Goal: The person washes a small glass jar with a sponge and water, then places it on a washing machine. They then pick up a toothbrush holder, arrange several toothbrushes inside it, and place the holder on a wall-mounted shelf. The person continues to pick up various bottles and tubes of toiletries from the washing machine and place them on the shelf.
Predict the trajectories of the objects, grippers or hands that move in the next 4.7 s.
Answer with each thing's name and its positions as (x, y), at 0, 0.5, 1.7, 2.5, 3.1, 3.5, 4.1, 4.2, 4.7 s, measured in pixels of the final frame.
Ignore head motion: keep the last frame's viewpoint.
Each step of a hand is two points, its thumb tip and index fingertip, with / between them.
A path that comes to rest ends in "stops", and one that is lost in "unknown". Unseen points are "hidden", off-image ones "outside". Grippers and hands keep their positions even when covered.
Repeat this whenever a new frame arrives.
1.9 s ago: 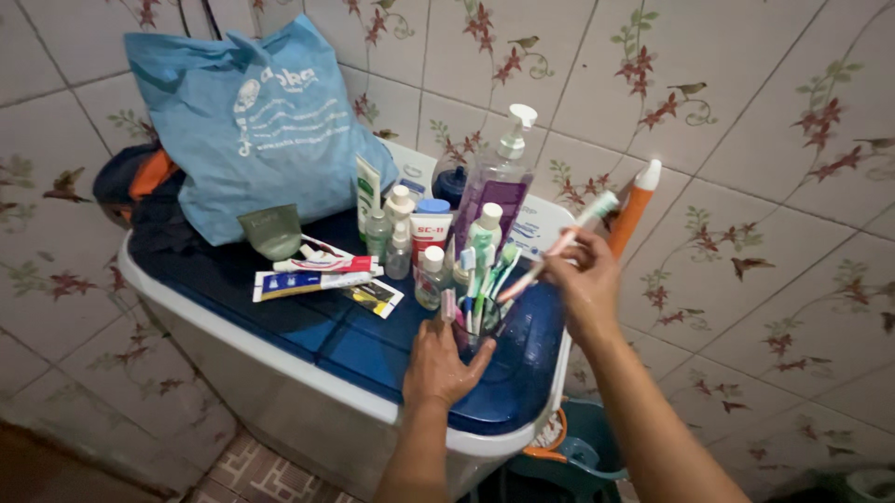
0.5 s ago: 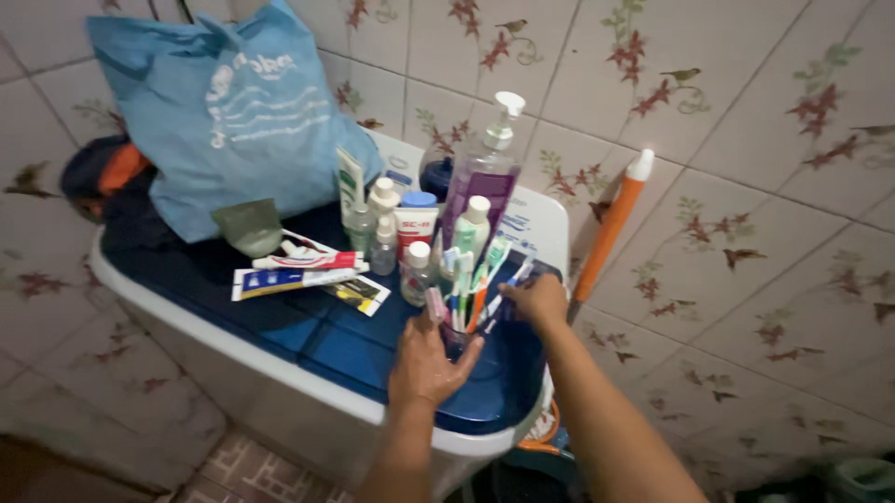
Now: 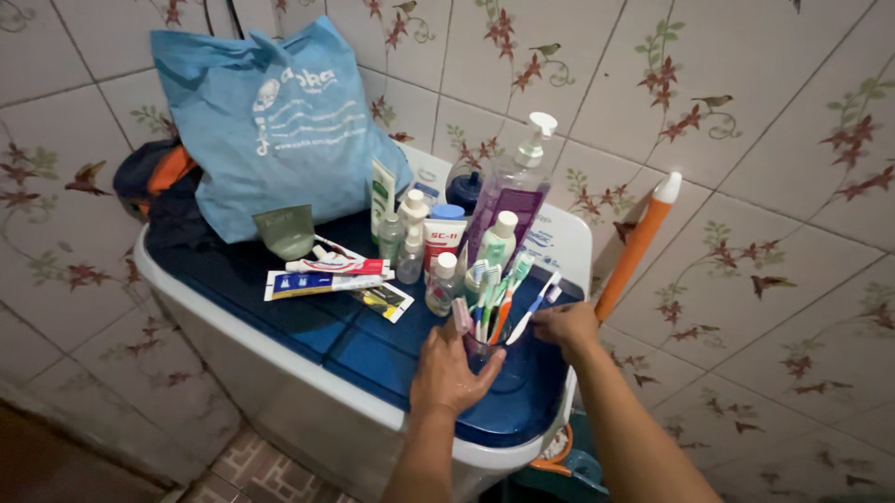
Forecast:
purple toothbrush: hidden (564, 329) (514, 292) (515, 299) stops
blue and white toothbrush: (533, 309) (533, 309) hidden (538, 316) (553, 261) (518, 290) hidden hidden hidden
right hand: (535, 314)/(541, 319) (555, 311)/(567, 322) (502, 299)/(521, 309) (531, 302)/(546, 310) (537, 274)/(544, 263) (514, 316)/(516, 296) (490, 320)/(505, 286) (500, 293)/(500, 293) (545, 274)/(521, 273)

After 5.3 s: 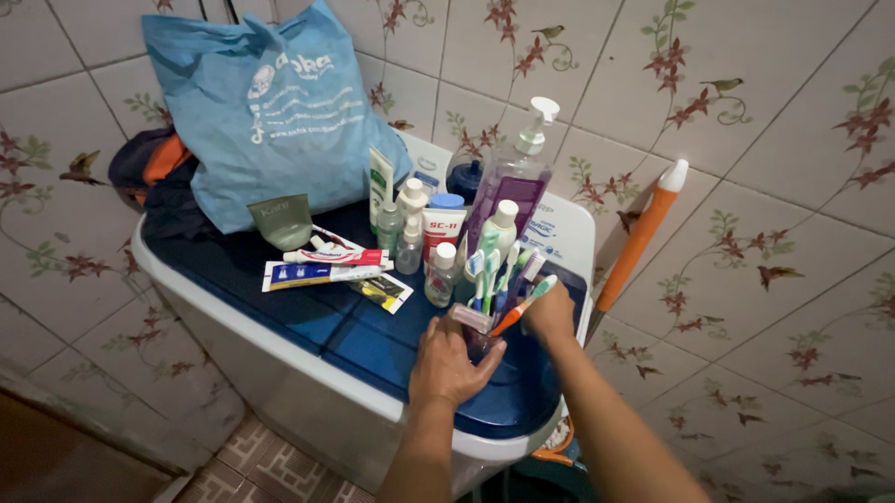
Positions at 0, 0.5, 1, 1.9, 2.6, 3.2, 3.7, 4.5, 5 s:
teal and white toothbrush: hidden (572, 288) (563, 220) (497, 281) (496, 289) (496, 289) (496, 289) (496, 289) hidden
toothbrush with lime green head cap: hidden hidden hidden hidden hidden hidden hidden (617, 263) (525, 304)
right hand: (518, 297)/(529, 284) (572, 276)/(571, 278) (563, 212)/(551, 217) (501, 286)/(511, 250) (603, 244)/(613, 229) (528, 270)/(541, 273) (530, 289)/(549, 290) (587, 278)/(586, 269) (513, 320)/(548, 266)

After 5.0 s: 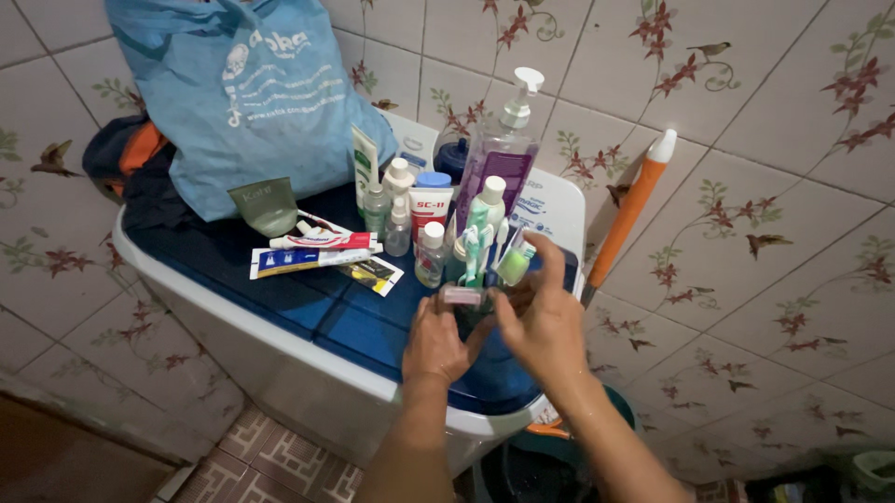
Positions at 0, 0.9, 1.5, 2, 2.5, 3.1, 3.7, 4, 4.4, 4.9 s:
dark toothbrush with light blue head: hidden hidden hidden hidden hidden (559, 224) (522, 244) (519, 243) (528, 239) (515, 262)
right hand: (498, 292)/(532, 237) (504, 252)/(521, 227) (507, 261)/(511, 240) (553, 252)/(548, 252) (516, 265)/(527, 265) (544, 244)/(550, 237) (516, 277)/(520, 252) (510, 283)/(513, 261) (520, 278)/(518, 265) (508, 293)/(499, 277)

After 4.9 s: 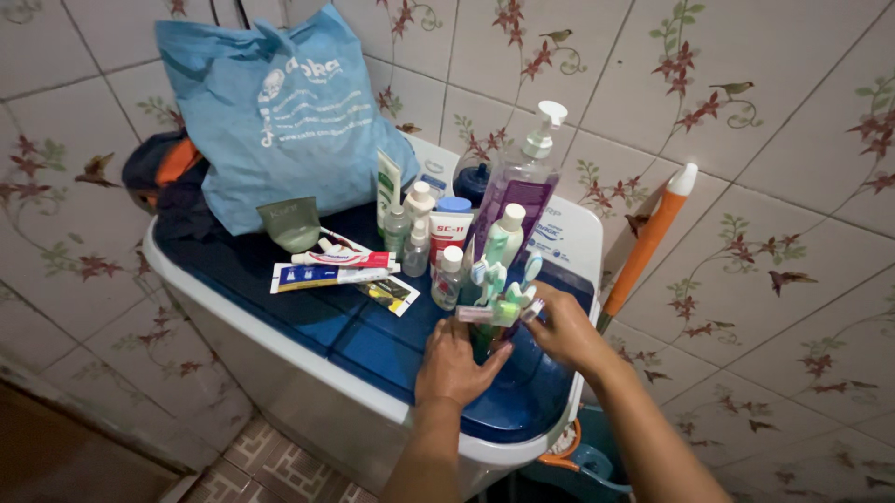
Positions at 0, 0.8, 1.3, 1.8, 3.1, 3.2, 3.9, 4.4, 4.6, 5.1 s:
clear glass toothbrush holder: (485, 340) (485, 340) (477, 335) (461, 334) (467, 332) (471, 331) (479, 352) outside outside outside
toothbrush with lime green head cap: (503, 317) (503, 317) (487, 312) (438, 308) (442, 318) (447, 317) (460, 368) hidden hidden hidden
dark toothbrush with light blue head: (526, 284) (517, 275) (519, 271) (509, 275) (508, 273) (512, 274) (514, 281) outside outside hidden
left hand: (507, 346)/(466, 317) (506, 346)/(461, 314) (499, 346)/(464, 315) (492, 347)/(461, 317) (491, 346)/(454, 310) (491, 346)/(455, 308) (505, 356)/(481, 317) outside outside outside
right hand: (519, 315)/(511, 298) (516, 296)/(521, 278) (518, 303)/(522, 285) (504, 298)/(515, 287) (498, 341)/(502, 322) (498, 340)/(509, 314) (481, 368)/(512, 310) outside outside outside

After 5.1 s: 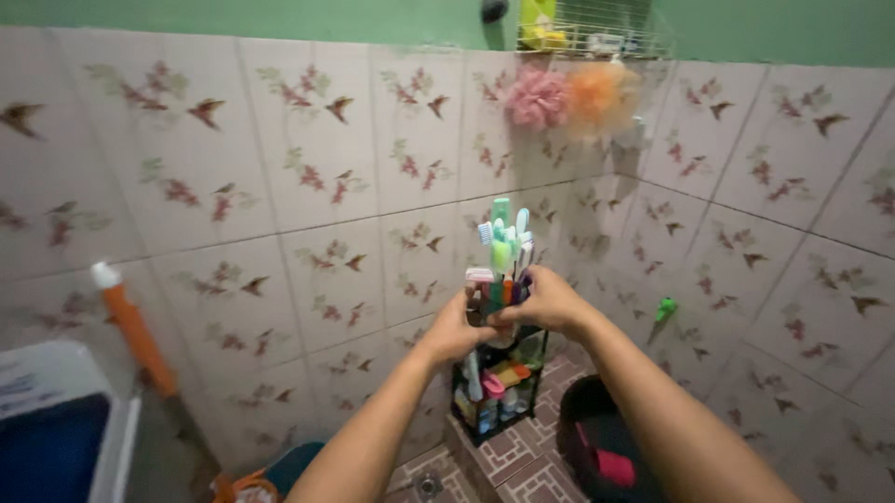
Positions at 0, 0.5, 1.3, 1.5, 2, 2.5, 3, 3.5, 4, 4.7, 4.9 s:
clear glass toothbrush holder: (499, 310) (526, 269) (544, 297) (540, 302) (531, 304) (531, 300) (530, 299) (532, 293) hidden hidden hidden
toothbrush with lime green head cap: (501, 261) (536, 241) (541, 291) (536, 300) (525, 304) (524, 298) (524, 297) hidden hidden hidden hidden
dark toothbrush with light blue head: (520, 235) (552, 220) hidden hidden hidden hidden hidden hidden hidden hidden hidden
left hand: (500, 334)/(491, 289) (524, 294)/(524, 259) (519, 302)/(511, 280) (522, 306)/(512, 287) (517, 313)/(506, 296) (517, 311)/(506, 295) (513, 310)/(502, 292) (488, 275)/(478, 259) (402, 227)/(382, 212) outside outside
right hand: (497, 322)/(500, 293) (524, 280)/(522, 261) (541, 305)/(549, 295) (532, 310)/(539, 300) (527, 308)/(537, 295) (521, 303)/(541, 291) (522, 306)/(541, 285) (534, 292)/(546, 260) (474, 213)/(471, 182) (165, 254)/(139, 203) (3, 308)/outside

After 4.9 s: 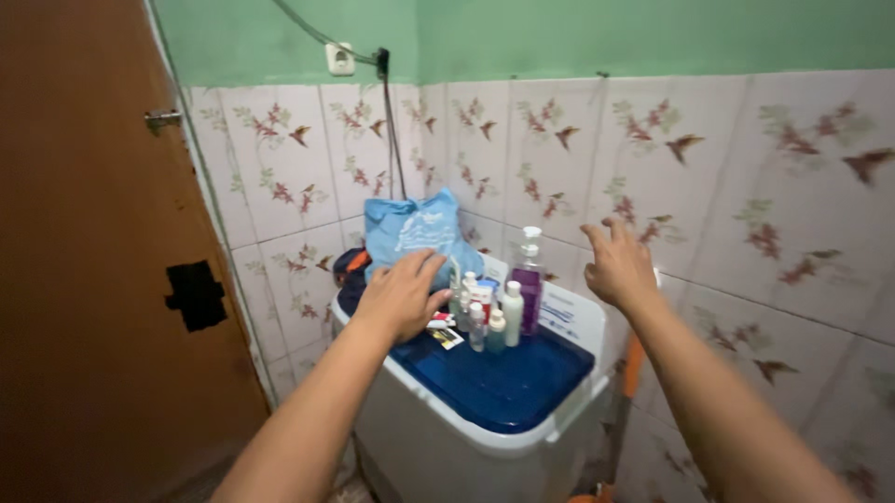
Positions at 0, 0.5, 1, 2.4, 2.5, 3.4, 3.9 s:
white bottle with pink flower label: (512, 313) (512, 313) (512, 313) (450, 234) (449, 242) (452, 240) (446, 228)
left hand: (450, 296)/(440, 255) (446, 295)/(449, 267) (443, 280)/(454, 264) (450, 220)/(468, 238) (443, 223)/(461, 248) (437, 235)/(452, 240) (434, 230)/(440, 220)
right hand: (596, 267)/(587, 228) (515, 276)/(513, 272) (506, 282)/(503, 282) (461, 192)/(471, 193) (455, 192)/(464, 199) (459, 230)/(465, 228) (456, 217)/(443, 222)

